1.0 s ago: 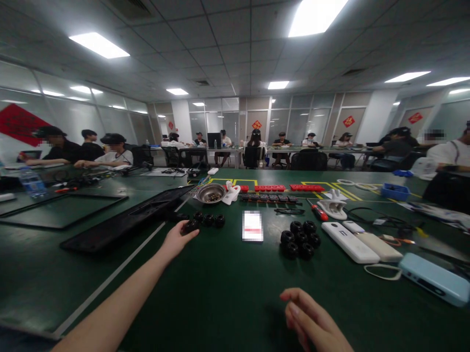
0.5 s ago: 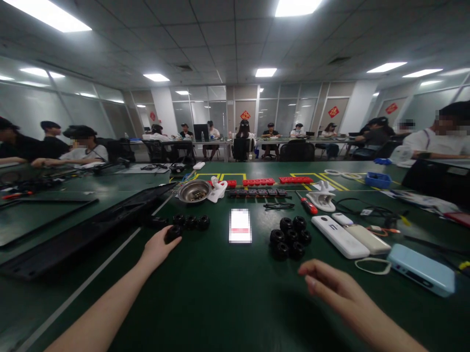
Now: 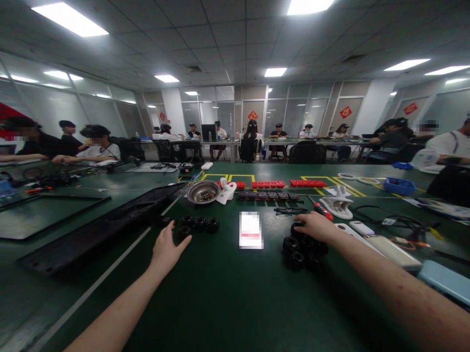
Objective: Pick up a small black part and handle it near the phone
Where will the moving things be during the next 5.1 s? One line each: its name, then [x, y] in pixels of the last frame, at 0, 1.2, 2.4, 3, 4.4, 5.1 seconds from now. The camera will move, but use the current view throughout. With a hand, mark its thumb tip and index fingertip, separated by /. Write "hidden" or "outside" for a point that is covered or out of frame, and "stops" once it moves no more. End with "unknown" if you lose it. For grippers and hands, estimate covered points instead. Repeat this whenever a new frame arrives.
black toy wheel: [297, 230] [259, 264] [257, 268] [256, 270] [250, 259] [250, 267]
left hand: [189, 235]/[173, 221] [264, 271]/[260, 258] [257, 266]/[256, 254] [256, 265]/[254, 252] [256, 258]/[255, 258] [257, 262]/[254, 262]
right hand: [295, 227]/[293, 220] [261, 260]/[258, 260] [262, 253]/[253, 268] [260, 255]/[250, 266] [260, 267]/[258, 249] [260, 266]/[257, 259]

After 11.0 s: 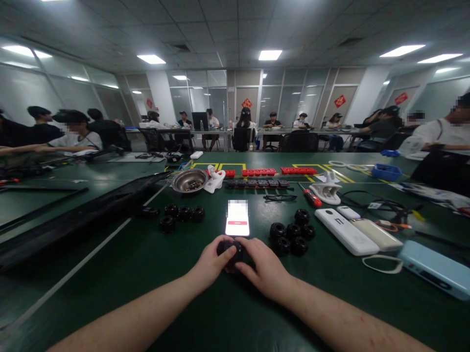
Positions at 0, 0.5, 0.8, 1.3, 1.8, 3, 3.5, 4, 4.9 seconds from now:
right hand: [239, 262]/[234, 242] [240, 261]/[237, 243] [241, 258]/[240, 240] [242, 258]/[240, 238] [242, 256]/[240, 240] [240, 258]/[236, 241] [241, 257]/[237, 244] [241, 255]/[239, 248] [243, 253]/[238, 239]

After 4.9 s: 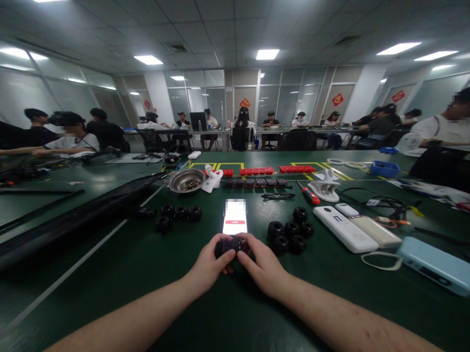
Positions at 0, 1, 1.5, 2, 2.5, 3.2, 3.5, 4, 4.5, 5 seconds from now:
right hand: [239, 254]/[234, 239] [238, 258]/[236, 238] stops

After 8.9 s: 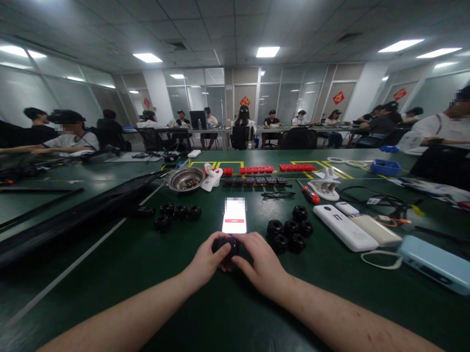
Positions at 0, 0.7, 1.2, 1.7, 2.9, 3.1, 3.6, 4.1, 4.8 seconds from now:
right hand: [237, 258]/[230, 239] [235, 265]/[229, 239] [235, 265]/[227, 239] [236, 263]/[228, 239] [233, 262]/[230, 237] [235, 261]/[230, 240] [235, 260]/[229, 241] [235, 258]/[231, 241] [232, 268]/[226, 240]

